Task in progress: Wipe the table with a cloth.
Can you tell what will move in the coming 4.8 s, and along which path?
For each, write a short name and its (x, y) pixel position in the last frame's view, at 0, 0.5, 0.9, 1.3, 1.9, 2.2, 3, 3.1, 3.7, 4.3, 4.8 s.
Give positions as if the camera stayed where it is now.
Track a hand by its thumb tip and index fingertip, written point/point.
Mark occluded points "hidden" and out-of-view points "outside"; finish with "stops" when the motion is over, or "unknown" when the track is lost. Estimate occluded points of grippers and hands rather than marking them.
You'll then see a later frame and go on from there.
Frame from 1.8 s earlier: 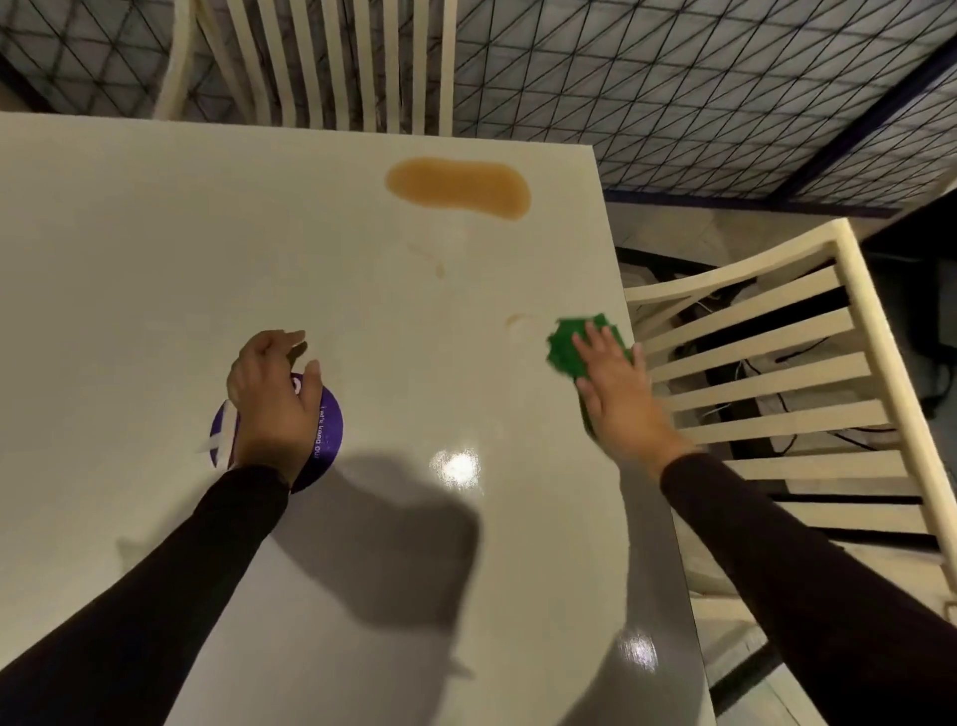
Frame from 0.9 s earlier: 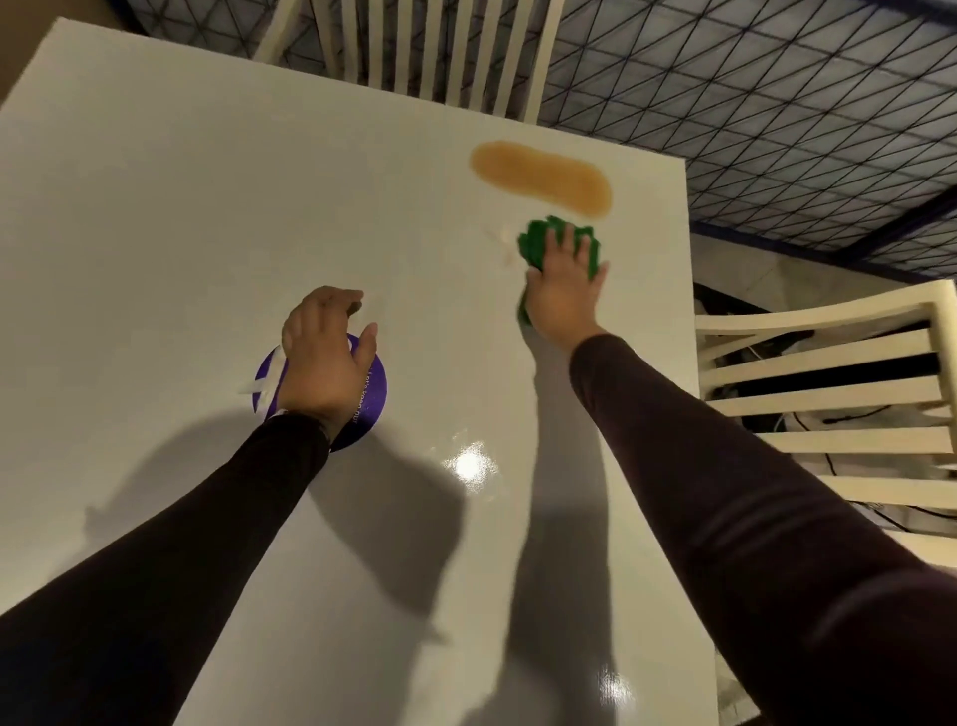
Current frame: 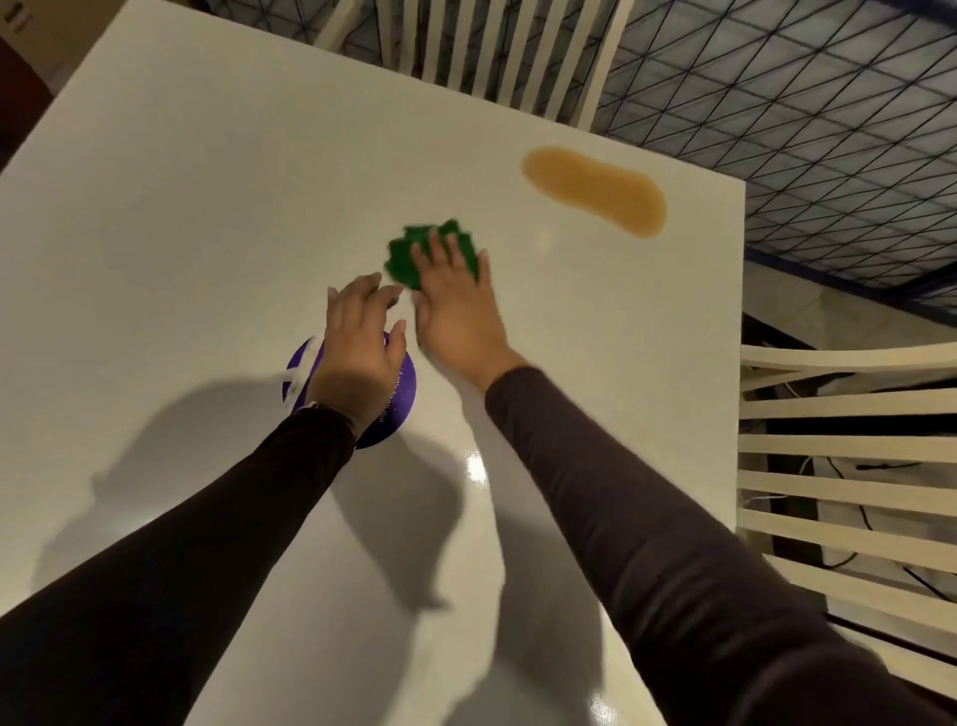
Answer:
green cloth: (431, 260) (693, 257) (638, 239) (671, 186) (684, 196) (585, 248) (589, 315) (640, 288) (599, 332) (571, 421) (623, 266)
right hand: (425, 288)/(424, 238) (686, 274)/(709, 239) (632, 248)/(648, 217) (657, 191)/(680, 163) (666, 204)/(687, 173) (579, 268)/(584, 228) (595, 345)/(578, 303) (641, 311)/(636, 269) (607, 359)/(588, 318) (574, 465)/(553, 411) (607, 287)/(627, 246)

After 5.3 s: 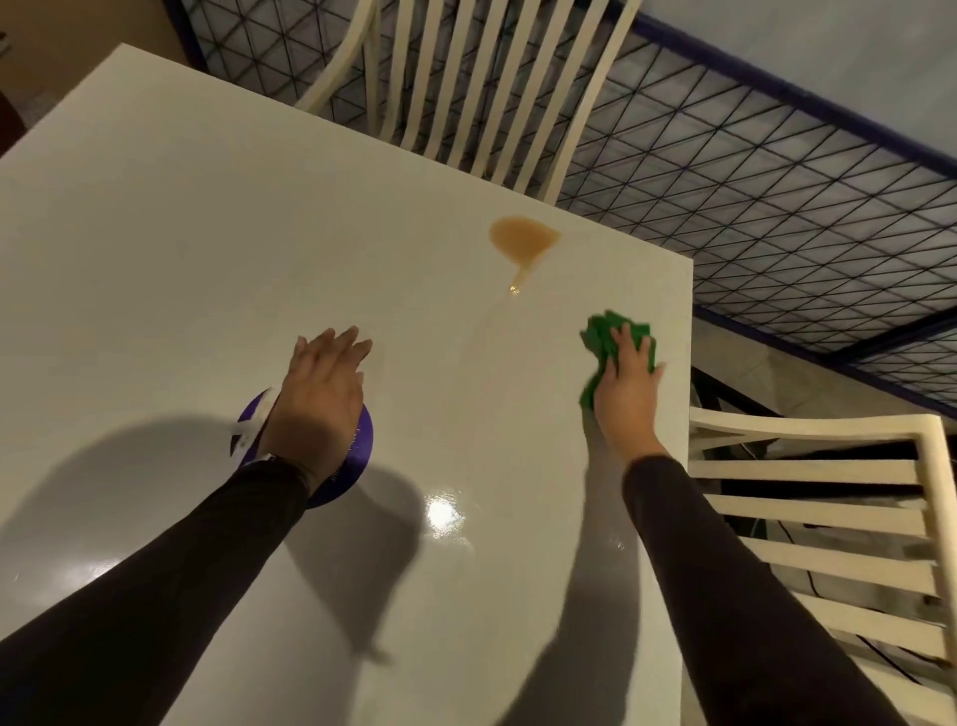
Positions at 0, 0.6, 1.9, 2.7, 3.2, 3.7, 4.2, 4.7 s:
green cloth: (616, 347) (551, 381) (468, 316) (544, 369) (443, 266) (504, 225) (408, 353) (499, 380)
left hand: (351, 378)/(356, 346) (348, 376)/(358, 346) (340, 379)/(354, 346) (342, 382)/(357, 348) (343, 373)/(345, 333) (347, 369)/(348, 343) (335, 375)/(353, 332) (362, 382)/(379, 334)
right hand: (617, 363)/(622, 324) (561, 415)/(548, 367) (475, 340)/(455, 305) (562, 400)/(538, 357) (444, 292)/(434, 249) (492, 240)/(506, 206) (410, 385)/(392, 347) (497, 406)/(487, 368)

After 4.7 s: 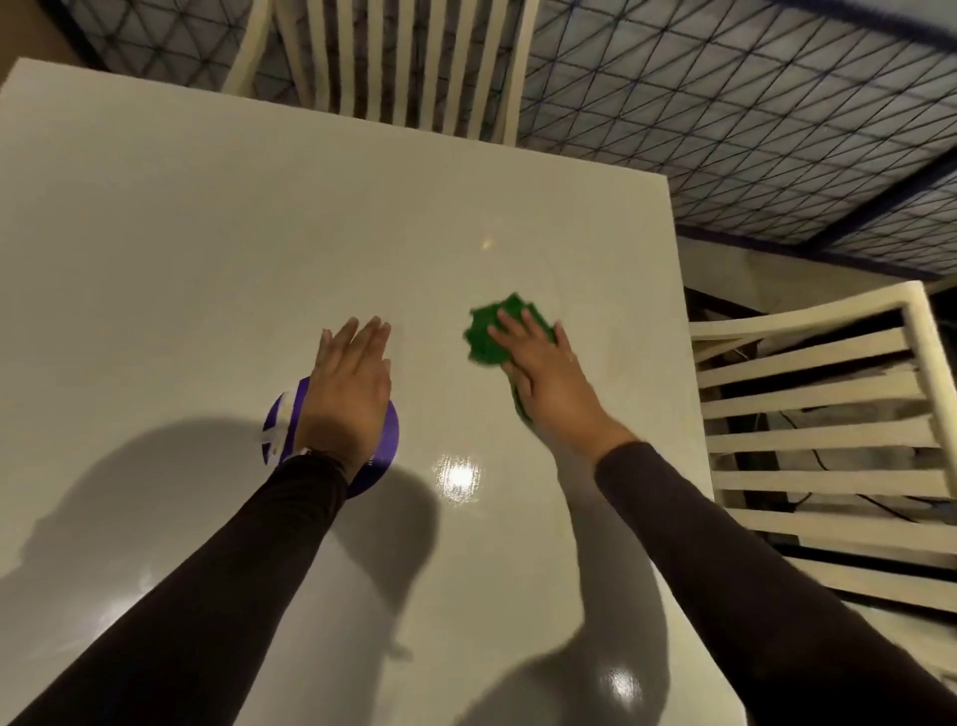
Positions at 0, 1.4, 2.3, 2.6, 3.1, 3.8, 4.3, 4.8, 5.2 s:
green cloth: (505, 335) (456, 465) (432, 487) (679, 408) (431, 358) (412, 294) (663, 231) (389, 293) (477, 464)
left hand: (375, 366)/(379, 315) (369, 357)/(372, 325) (371, 360)/(372, 328) (376, 359)/(376, 324) (367, 361)/(371, 327) (358, 364)/(352, 306) (348, 377)/(360, 321) (337, 384)/(340, 308) (335, 382)/(346, 309)
right hand: (509, 360)/(491, 326) (421, 495)/(429, 441) (412, 542)/(396, 488) (652, 421)/(666, 386) (416, 396)/(403, 354) (396, 323)/(383, 277) (647, 243)/(667, 221) (396, 333)/(362, 309) (492, 496)/(455, 492)

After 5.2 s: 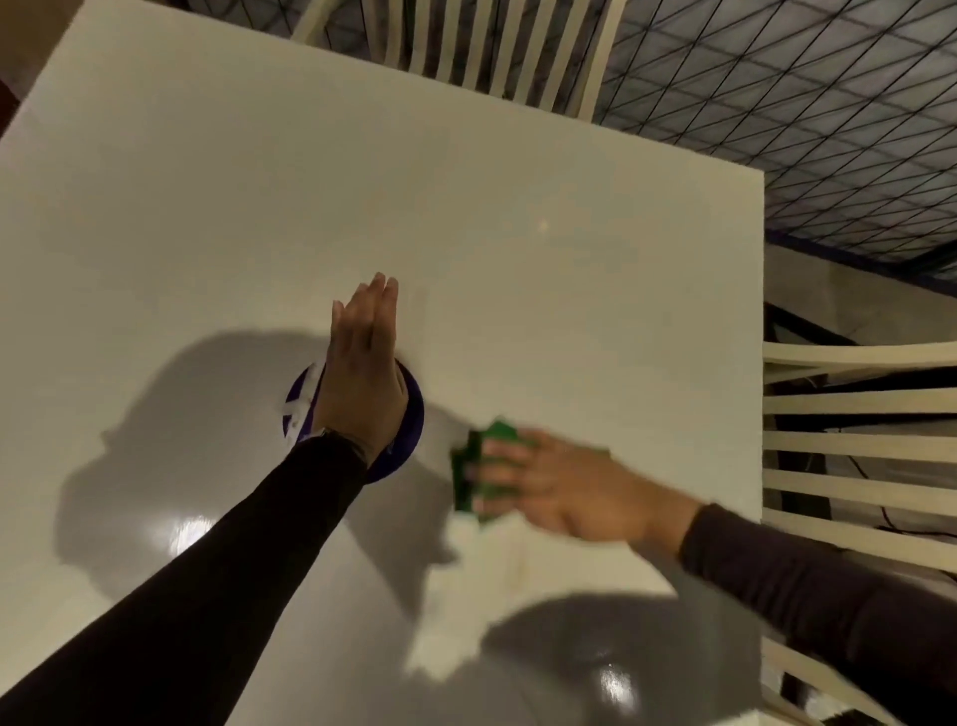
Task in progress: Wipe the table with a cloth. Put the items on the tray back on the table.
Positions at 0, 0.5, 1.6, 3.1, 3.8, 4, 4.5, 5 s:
green cloth: (499, 470) (512, 171) (702, 302) outside outside outside outside hidden
left hand: (363, 362)/(383, 287) (363, 361)/(391, 289) (372, 354)/(401, 303) outside outside outside outside outside
right hand: (511, 507)/(473, 496) (503, 200)/(489, 160) (677, 322)/(680, 285) (672, 667)/(653, 609) outside outside outside outside

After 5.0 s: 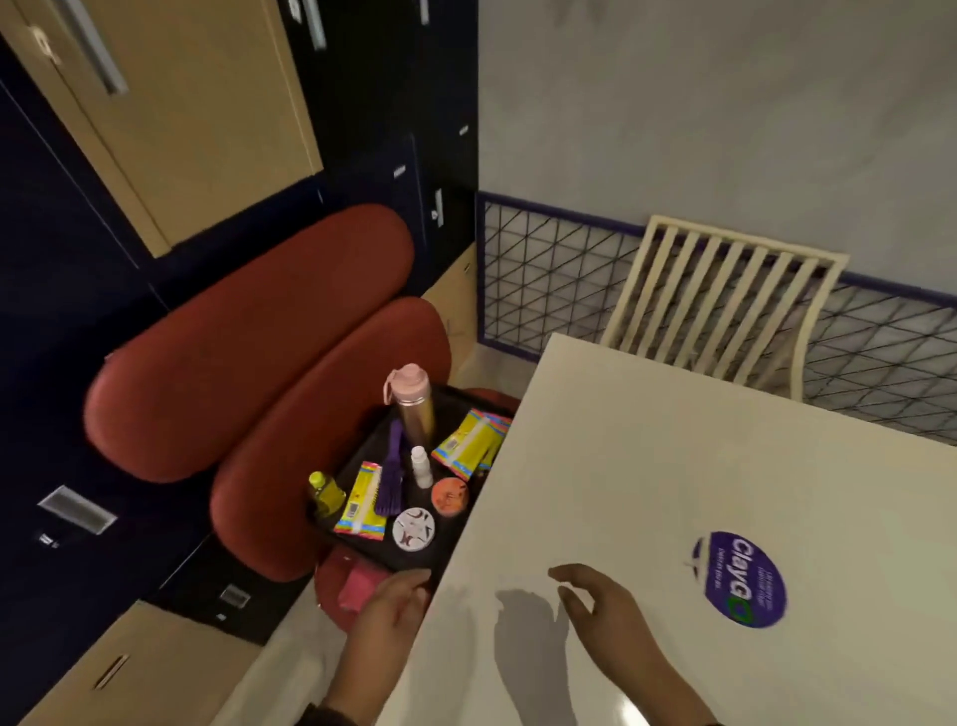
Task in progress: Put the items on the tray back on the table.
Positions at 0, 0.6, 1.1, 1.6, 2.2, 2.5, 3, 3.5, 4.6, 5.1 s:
white patterned round tin: (413, 528) (413, 528) (422, 537) (390, 527) (570, 384) (589, 370) (577, 372) stops
orange round tin: (450, 495) (450, 495) (440, 496) (427, 492) (657, 434) (678, 454) (593, 370) (588, 354) stops
small clear bottle with white cap: (422, 466) (422, 466) (422, 466) (422, 466) hidden hidden hidden hidden (427, 459) (550, 443)
left hand: (427, 593)/(444, 579) (405, 552)/(407, 521) (421, 554)/(420, 510) (405, 544)/(392, 496) (574, 399)/(577, 361) (590, 379)/(589, 353) (555, 383)/(553, 350) (476, 410)/(484, 391) (376, 525)/(344, 504) (344, 509)/(332, 499)
right hand: (562, 590)/(537, 583) (463, 508)/(452, 504) (443, 505)/(436, 480) (421, 505)/(422, 464) (635, 434)/(659, 402) (661, 448)/(684, 419) (581, 369)/(597, 340) (558, 373)/(576, 334) (420, 459)/(422, 452) (538, 442)/(539, 434)

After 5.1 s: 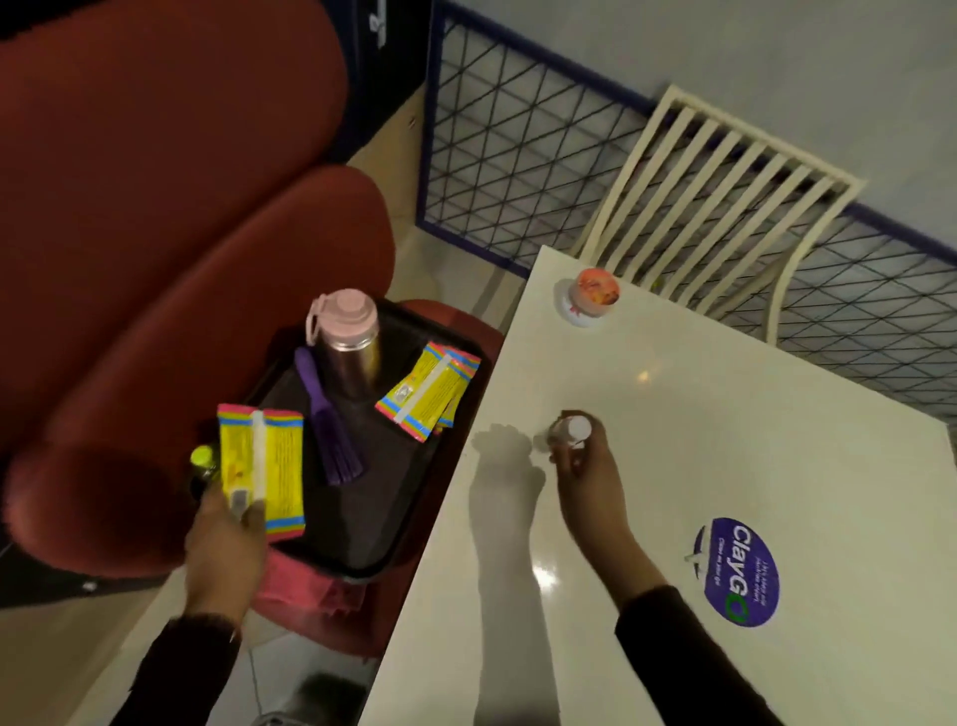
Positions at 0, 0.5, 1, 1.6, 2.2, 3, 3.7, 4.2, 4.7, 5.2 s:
small clear bottle with white cap: (570, 433) (627, 320) stops
yellow wipes packet: (262, 470) (385, 438) (558, 377) (555, 351) stops
yellow wipes packet: (425, 391) (425, 391) (425, 391) (425, 391) (432, 388) (535, 403) (546, 390) stops
yellow wipes packet: (453, 404) (453, 404) (453, 404) (453, 404) (453, 404) (453, 404) (453, 404) (453, 404) (453, 404) (450, 381)
small yellow-green bottle: (205, 464) (205, 464) (205, 464) (205, 464) (205, 464) (252, 455) (537, 391) (628, 369) stops
left hand: (257, 505)/(237, 488) (377, 464)/(373, 438) (544, 388)/(532, 337) (499, 400)/(481, 381) (273, 501)/(282, 482) (245, 460)/(248, 448) (548, 389)/(549, 370) (645, 362)/(646, 348) (471, 346)/(477, 329) (449, 408)/(433, 384)
right hand: (556, 434)/(557, 421) (617, 313)/(622, 312) (619, 431)/(653, 395) (546, 462)/(542, 428) (417, 410)/(386, 393) (513, 343)/(558, 345) (611, 427)/(643, 410) (679, 499)/(702, 473) (601, 486)/(617, 448) (578, 520)/(582, 485)

